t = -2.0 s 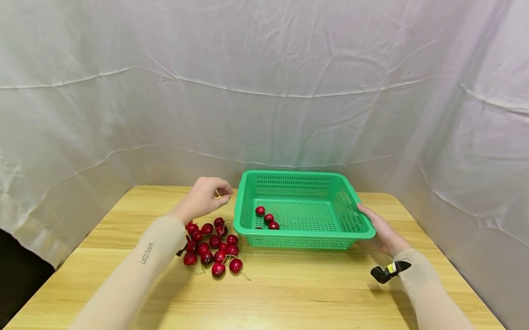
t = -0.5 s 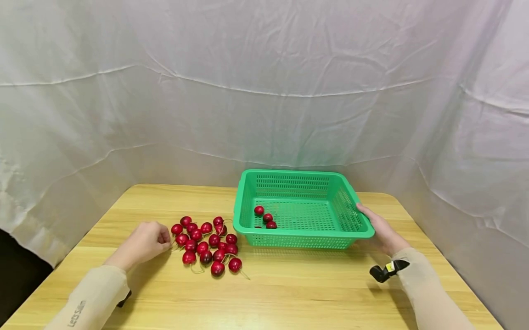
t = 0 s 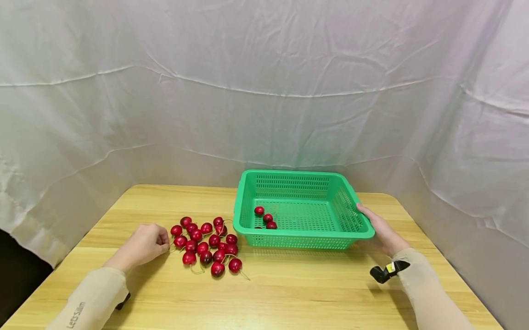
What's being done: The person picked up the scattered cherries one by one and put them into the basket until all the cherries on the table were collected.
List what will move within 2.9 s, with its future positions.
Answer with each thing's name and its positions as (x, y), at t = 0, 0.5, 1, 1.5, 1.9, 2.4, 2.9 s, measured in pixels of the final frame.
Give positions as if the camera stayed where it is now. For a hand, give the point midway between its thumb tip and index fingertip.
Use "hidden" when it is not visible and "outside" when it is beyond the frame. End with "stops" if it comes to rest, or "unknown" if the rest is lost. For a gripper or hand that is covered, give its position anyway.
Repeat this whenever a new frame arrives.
pair of red cherries: (179, 237) (178, 236) (178, 233) (179, 215) (196, 198) (220, 188) (245, 190)
left hand: (169, 247) (167, 245) (166, 238) (170, 221) (186, 203) (210, 192) (233, 192)

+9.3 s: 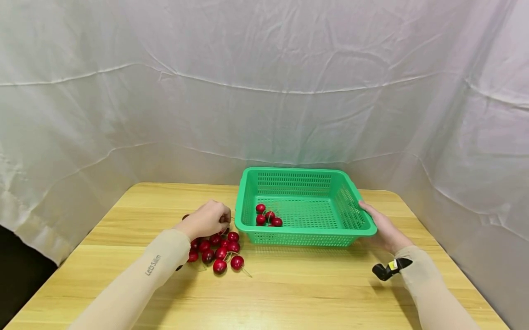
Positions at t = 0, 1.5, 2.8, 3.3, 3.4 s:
red cherry: (215, 239) (219, 221) (235, 192) (256, 195) (259, 198)
left hand: (230, 226) (219, 209) (237, 184) (256, 187) (261, 189)

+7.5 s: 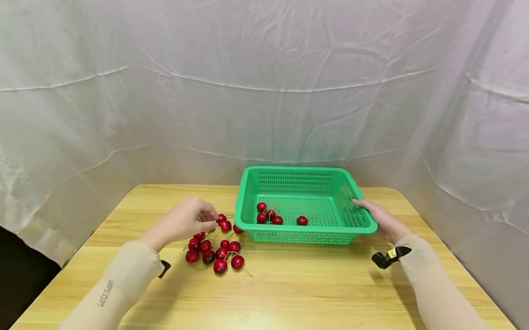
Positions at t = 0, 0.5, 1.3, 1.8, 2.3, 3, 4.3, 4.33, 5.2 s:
red cherry: hidden (195, 227) (195, 227) (195, 227) (194, 227) (192, 225) (220, 188) (221, 188) (260, 192)
left hand: (219, 225) (186, 231) (182, 234) (183, 234) (182, 234) (179, 227) (209, 188) (210, 187) (250, 189)

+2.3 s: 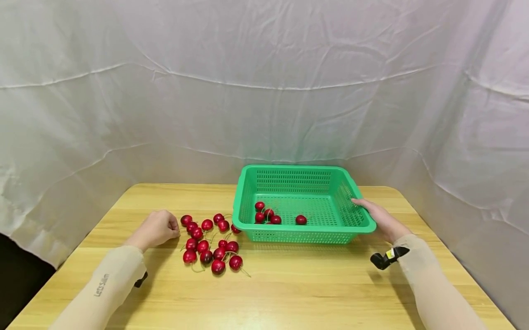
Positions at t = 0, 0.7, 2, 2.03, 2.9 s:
red cherry: (192, 227) (189, 225) (218, 188) (219, 188) (258, 192)
left hand: (179, 234) (176, 227) (206, 187) (207, 187) (248, 188)

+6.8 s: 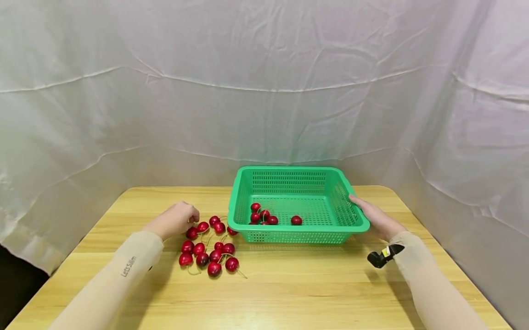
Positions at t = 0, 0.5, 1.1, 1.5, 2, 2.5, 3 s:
red cherry: hidden hidden hidden hidden (188, 223) (197, 200) hidden
left hand: (196, 225) (195, 226) (195, 226) (197, 225) (199, 217) (203, 192) unknown

